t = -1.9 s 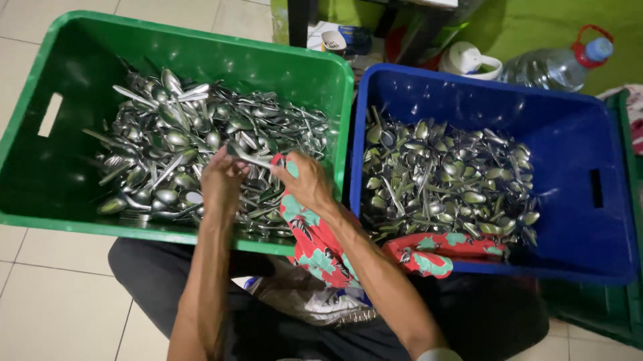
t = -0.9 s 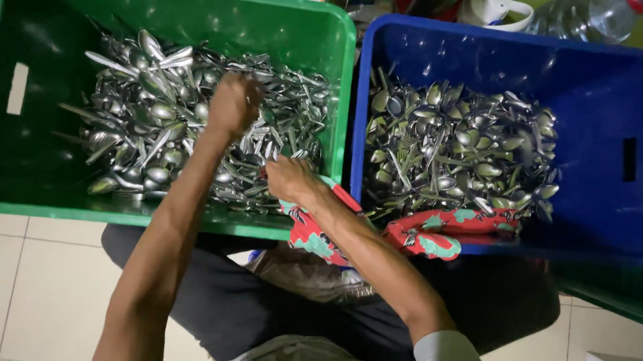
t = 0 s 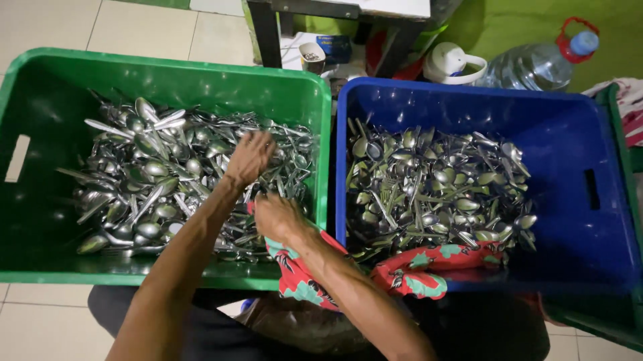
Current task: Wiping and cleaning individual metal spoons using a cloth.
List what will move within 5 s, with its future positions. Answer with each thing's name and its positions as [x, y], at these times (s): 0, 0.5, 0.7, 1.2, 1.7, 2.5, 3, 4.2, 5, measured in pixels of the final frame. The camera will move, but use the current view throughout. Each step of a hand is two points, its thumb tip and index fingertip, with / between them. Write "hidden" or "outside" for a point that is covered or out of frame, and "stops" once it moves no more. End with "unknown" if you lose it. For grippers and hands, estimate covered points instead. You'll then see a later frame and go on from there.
red floral cloth: [303, 273] [308, 235] [313, 232] [309, 236] [314, 248] [309, 249] [308, 250] [307, 241] [303, 245]
metal spoon: hidden [254, 132] [263, 136] [268, 155] [264, 169] [248, 163] [249, 175] [279, 164] [270, 190]
left hand: [265, 157]/[268, 144] [249, 136]/[244, 136] [262, 146]/[259, 146] [263, 179]/[271, 186] [258, 181]/[265, 193] [242, 180]/[254, 187] [253, 187]/[251, 185] [291, 226]/[283, 217] [256, 145]/[267, 159]
right hand: [266, 214]/[264, 208] [294, 141]/[299, 139] [280, 137]/[293, 128] [283, 133]/[291, 123] [272, 146]/[273, 145] [258, 163]/[246, 151] [259, 164]/[248, 157] [280, 149]/[279, 146] [259, 180]/[254, 180]

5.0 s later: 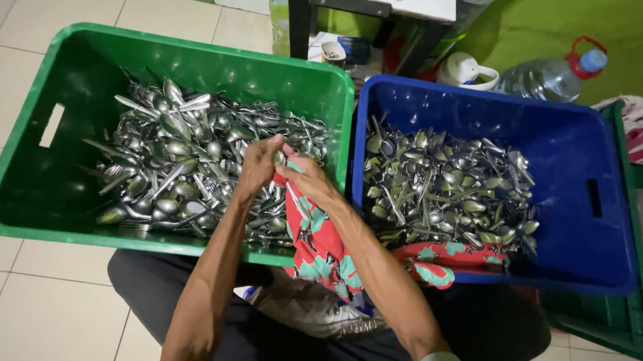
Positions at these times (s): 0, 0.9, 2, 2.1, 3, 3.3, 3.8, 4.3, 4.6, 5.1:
metal spoon: [288, 180] [250, 159] [273, 155] [270, 154] [311, 104] [278, 118] [244, 128] [282, 178] [274, 175] [279, 188]
left hand: [279, 136]/[287, 151] [217, 112]/[240, 120] [256, 115]/[273, 139] [251, 114]/[269, 138] [296, 154]/[319, 161] [276, 141]/[295, 147] [237, 141]/[251, 144] [283, 185]/[288, 196] [254, 186]/[267, 191] [268, 200]/[279, 208]
right hand: [279, 170]/[274, 170] [284, 172]/[281, 171] [284, 164]/[276, 161] [280, 167]/[269, 169] [318, 145]/[316, 140] [297, 153]/[296, 155] [296, 153]/[303, 143] [288, 157]/[296, 155] [294, 150]/[298, 144] [301, 152]/[295, 145]

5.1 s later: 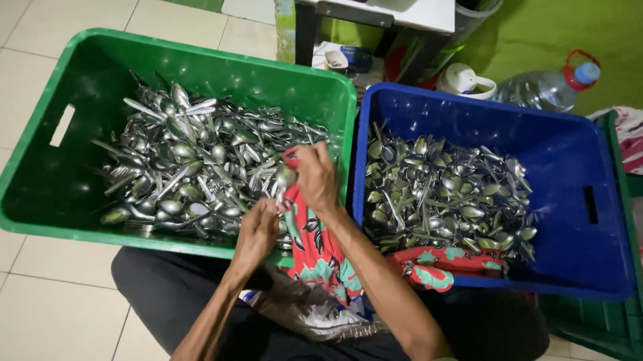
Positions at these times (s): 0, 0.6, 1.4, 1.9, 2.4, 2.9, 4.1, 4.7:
red floral cloth: [318, 244] [320, 238] [312, 244] [316, 246] [309, 245] [310, 252] [309, 255] [318, 250]
metal spoon: [281, 191] [275, 198] [288, 177] [260, 198] [257, 185] [218, 175] [201, 172] [282, 172]
left hand: [270, 202]/[280, 211] [259, 223]/[260, 213] [281, 211]/[277, 196] [230, 162]/[247, 158] [228, 157]/[245, 158] [180, 144]/[190, 144] [159, 142]/[165, 136] [274, 141]/[280, 144]
right hand: [303, 156]/[297, 149] [297, 157]/[297, 153] [283, 173]/[284, 181] [289, 165]/[292, 161] [277, 168]/[284, 173] [248, 212]/[251, 196] [253, 204]/[256, 204] [289, 183]/[284, 183]

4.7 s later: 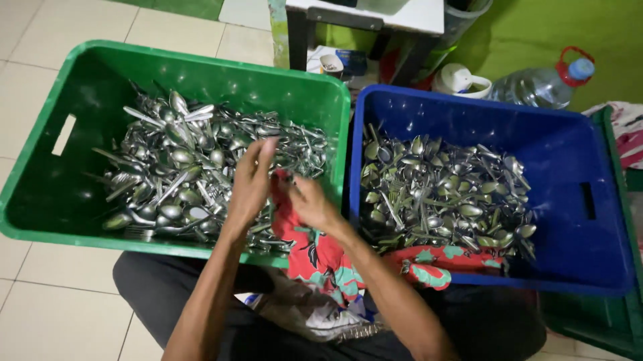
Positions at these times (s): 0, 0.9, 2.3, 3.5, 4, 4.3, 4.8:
red floral cloth: [316, 251] [472, 282] [335, 239] [331, 226] [340, 234] stops
metal spoon: hidden hidden hidden [256, 144] [285, 145] [287, 144] [282, 151]
left hand: [271, 145]/[277, 148] [426, 360]/[433, 234] [248, 153]/[248, 145] [233, 156]/[241, 153] [262, 157]/[270, 156] [258, 159]/[267, 159] [262, 168]/[270, 167]
right hand: [287, 186]/[282, 186] [566, 254]/[512, 219] [284, 178]/[294, 174] [303, 147]/[302, 151] [309, 140]/[310, 119] [289, 156]/[281, 140] [306, 145]/[298, 125]

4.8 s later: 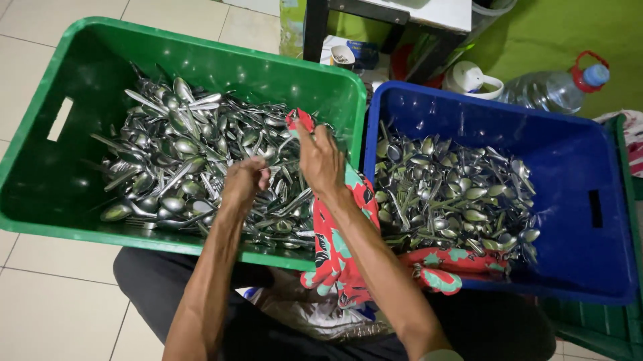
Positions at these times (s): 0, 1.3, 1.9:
metal spoon: [281, 146] [257, 154] [239, 138]
left hand: [258, 162]/[267, 162] [235, 150]/[233, 147] [247, 144]/[259, 146]
right hand: [307, 141]/[300, 120] [279, 167]/[284, 156] [270, 178]/[280, 177]

